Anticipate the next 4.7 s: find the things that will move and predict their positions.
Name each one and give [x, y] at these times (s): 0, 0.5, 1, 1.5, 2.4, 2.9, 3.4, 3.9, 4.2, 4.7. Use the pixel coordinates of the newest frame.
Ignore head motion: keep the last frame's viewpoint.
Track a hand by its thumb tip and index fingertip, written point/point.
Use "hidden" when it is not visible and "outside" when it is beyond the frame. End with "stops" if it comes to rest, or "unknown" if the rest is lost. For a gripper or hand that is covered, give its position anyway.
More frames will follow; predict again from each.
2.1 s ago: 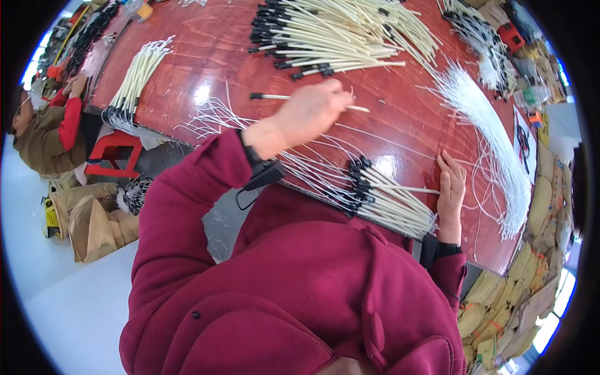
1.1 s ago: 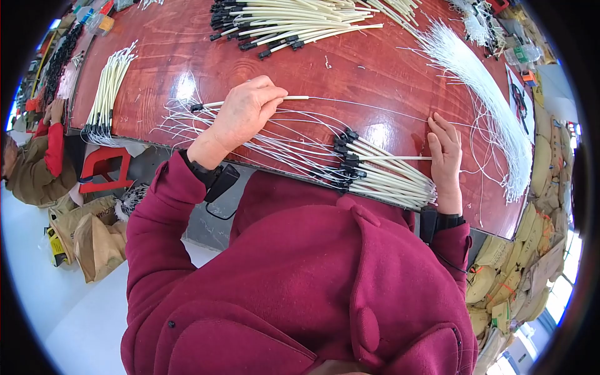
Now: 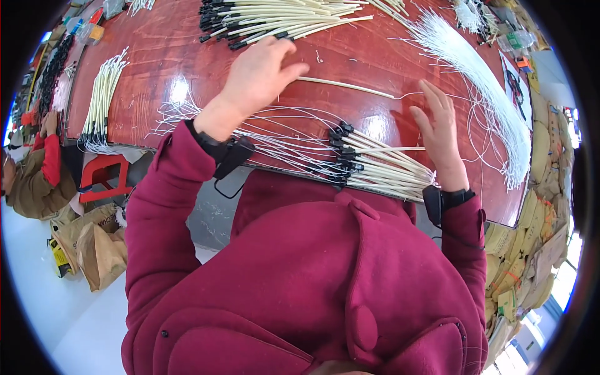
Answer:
cream tube with black tip: [339, 84] [355, 96] [380, 149] stops
cream tube with black tip: hidden hidden hidden hidden hidden hidden hidden hidden [279, 45] [233, 68]
thin white string: [403, 96] [432, 106] [287, 109] hidden hidden hidden hidden hidden hidden hidden
thin white string: hidden hidden hidden hidden [403, 94] [396, 91] [395, 91] [391, 84] [394, 86] [384, 85]
left hand: [299, 62]/[287, 57] [316, 93]/[315, 77] [169, 106]/[163, 100] [431, 71]/[424, 61] [304, 95]/[302, 90] [307, 90]/[304, 84] [325, 42]/[321, 34] [317, 24]/[320, 18] [317, 46]/[321, 41] [284, 60]/[285, 53]
right hand: [415, 111]/[422, 83] [379, 108]/[382, 104] [415, 169]/[417, 150] [421, 140]/[426, 119] [424, 121]/[432, 97] [424, 122]/[430, 96] [421, 127]/[429, 103] stops

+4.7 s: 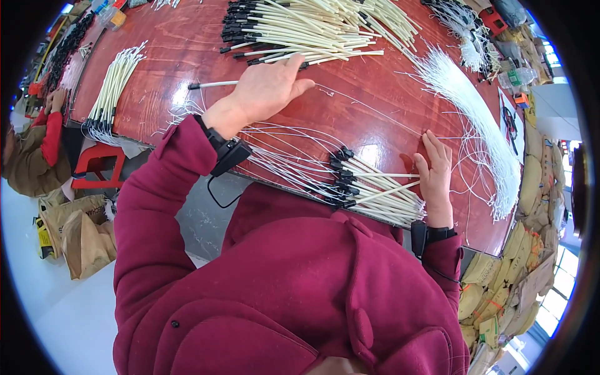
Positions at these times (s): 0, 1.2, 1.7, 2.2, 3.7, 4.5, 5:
cream tube with black tip: [247, 82] [256, 89] [257, 89] [310, 85] [387, 178] stops
thin white string: [386, 116] [384, 113] [383, 113] [382, 118] [319, 123] hidden hidden
thin white string: hidden hidden hidden hidden hidden [460, 161] [422, 131]
left hand: [297, 81]/[298, 75] [300, 83]/[297, 78] [302, 82]/[299, 77] [346, 104]/[352, 98] [300, 111]/[297, 95] [434, 177]/[440, 177] [330, 134]/[342, 121]
right hand: [416, 154]/[426, 135] [415, 154]/[425, 134] [414, 154]/[425, 135] [410, 155]/[419, 132] [427, 178]/[430, 174] [462, 171]/[466, 154] [442, 167]/[445, 145]

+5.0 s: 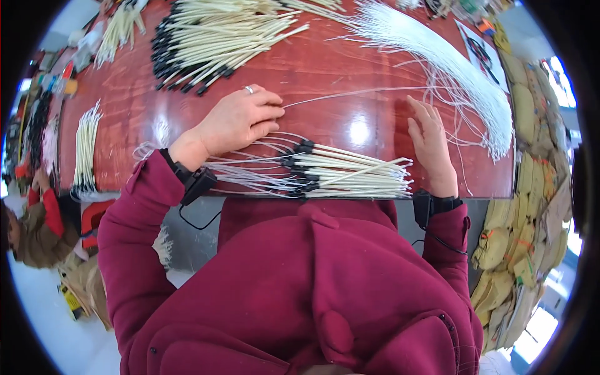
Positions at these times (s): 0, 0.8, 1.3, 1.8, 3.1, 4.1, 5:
cream tube with black tip: hidden hidden hidden hidden [204, 122] [308, 93] [318, 113]
thin white string: [370, 90] [353, 91] [358, 94] [349, 98] [337, 94] [338, 94] [401, 92]
left hand: [274, 128]/[280, 111] [269, 109]/[265, 104] [266, 115]/[263, 110] [259, 90]/[252, 85] [232, 110]/[232, 104] [346, 111]/[342, 111] [268, 118]/[268, 108]
right hand: [413, 120]/[408, 96] [387, 114]/[387, 89] [390, 112]/[394, 84] [383, 123]/[385, 95] [380, 118]/[385, 94] [353, 127]/[357, 88] [352, 121]/[350, 114]

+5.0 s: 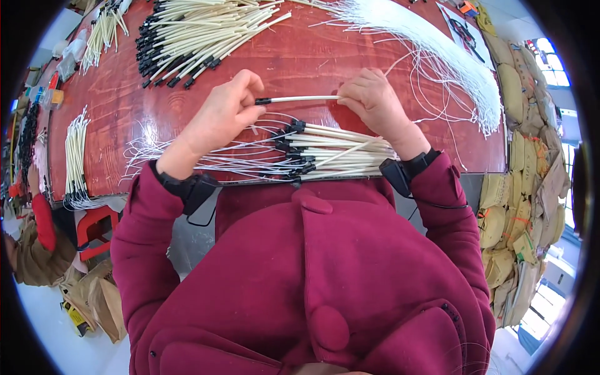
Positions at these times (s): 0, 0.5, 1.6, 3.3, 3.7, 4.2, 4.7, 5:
cream tube with black tip: [307, 97] [337, 132] [344, 133] hidden hidden hidden hidden hidden
cream tube with black tip: hidden hidden hidden hidden [214, 53] [171, 119] [177, 119] [180, 117]
thin white string: [389, 69] [243, 118] hidden hidden hidden hidden hidden hidden
thin white string: hidden hidden [339, 78] [324, 87] [322, 85] stops
left hand: [259, 103]/[258, 93] [129, 145]/[126, 142] [244, 98]/[244, 94] [227, 48]/[224, 43] [228, 43]/[229, 33] [199, 101]/[197, 97] [204, 100]/[205, 96] [208, 97]/[208, 94]
right hand: [342, 102]/[340, 95] [379, 143]/[377, 124] [381, 92]/[382, 66] [377, 107]/[368, 86] [378, 103]/[368, 87] [378, 101]/[368, 86] [375, 103]/[367, 87] [375, 104]/[368, 87]

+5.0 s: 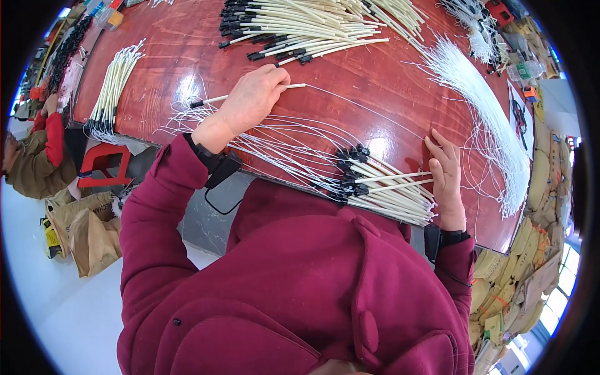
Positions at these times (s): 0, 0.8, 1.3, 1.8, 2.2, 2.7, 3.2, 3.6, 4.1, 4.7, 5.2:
cream tube with black tip: [247, 93] [251, 88] [258, 90] [262, 90] [260, 91] [262, 94] [361, 107] [361, 106] [390, 128] [391, 175] [391, 175]
thin white string: [386, 118] [388, 112] [388, 110] [388, 109] [388, 113] [393, 115] [395, 124] [416, 130] [391, 129] [314, 122] hidden
left hand: [284, 86]/[284, 83] [288, 81]/[288, 78] [291, 85]/[290, 81] [293, 84]/[314, 74] [293, 86]/[316, 78] [296, 92]/[298, 89] [401, 133]/[403, 126] [317, 89]/[318, 78] [310, 100]/[310, 93] [274, 79]/[273, 68] [389, 173]/[388, 165]
right hand: [429, 158]/[428, 139] [426, 158]/[427, 139] [426, 160]/[427, 139] [426, 160]/[427, 139] [426, 160]/[427, 139] [423, 163]/[427, 137] [406, 155]/[412, 123] [416, 142]/[427, 113] [407, 144]/[408, 137] [426, 172]/[431, 153] [444, 139]/[455, 128]

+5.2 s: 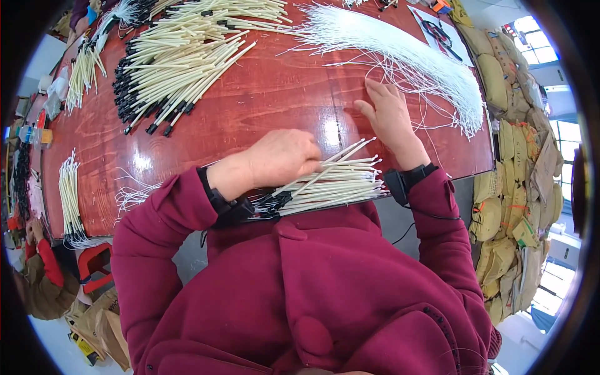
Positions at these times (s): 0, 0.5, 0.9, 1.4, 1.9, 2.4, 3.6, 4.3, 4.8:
cream tube with black tip: hidden hidden hidden hidden hidden hidden [229, 72] [149, 182] [155, 176]
thin white string: hidden [372, 67] [368, 72] [367, 74] [319, 111] [294, 119] [309, 111] [294, 116] [294, 116]
left hand: [314, 167]/[311, 159] [339, 111]/[343, 107] [318, 119]/[320, 112] [325, 123]/[320, 116] [231, 124]/[227, 132] [199, 140]/[189, 153] [246, 70]/[247, 65] [158, 174]/[159, 169] [162, 171]/[164, 165]
right hand: [359, 101]/[368, 84] [351, 148]/[345, 136] [355, 143]/[348, 132] [354, 141]/[348, 129] [374, 123]/[368, 106] [380, 118]/[373, 102] [374, 111]/[372, 100] stops

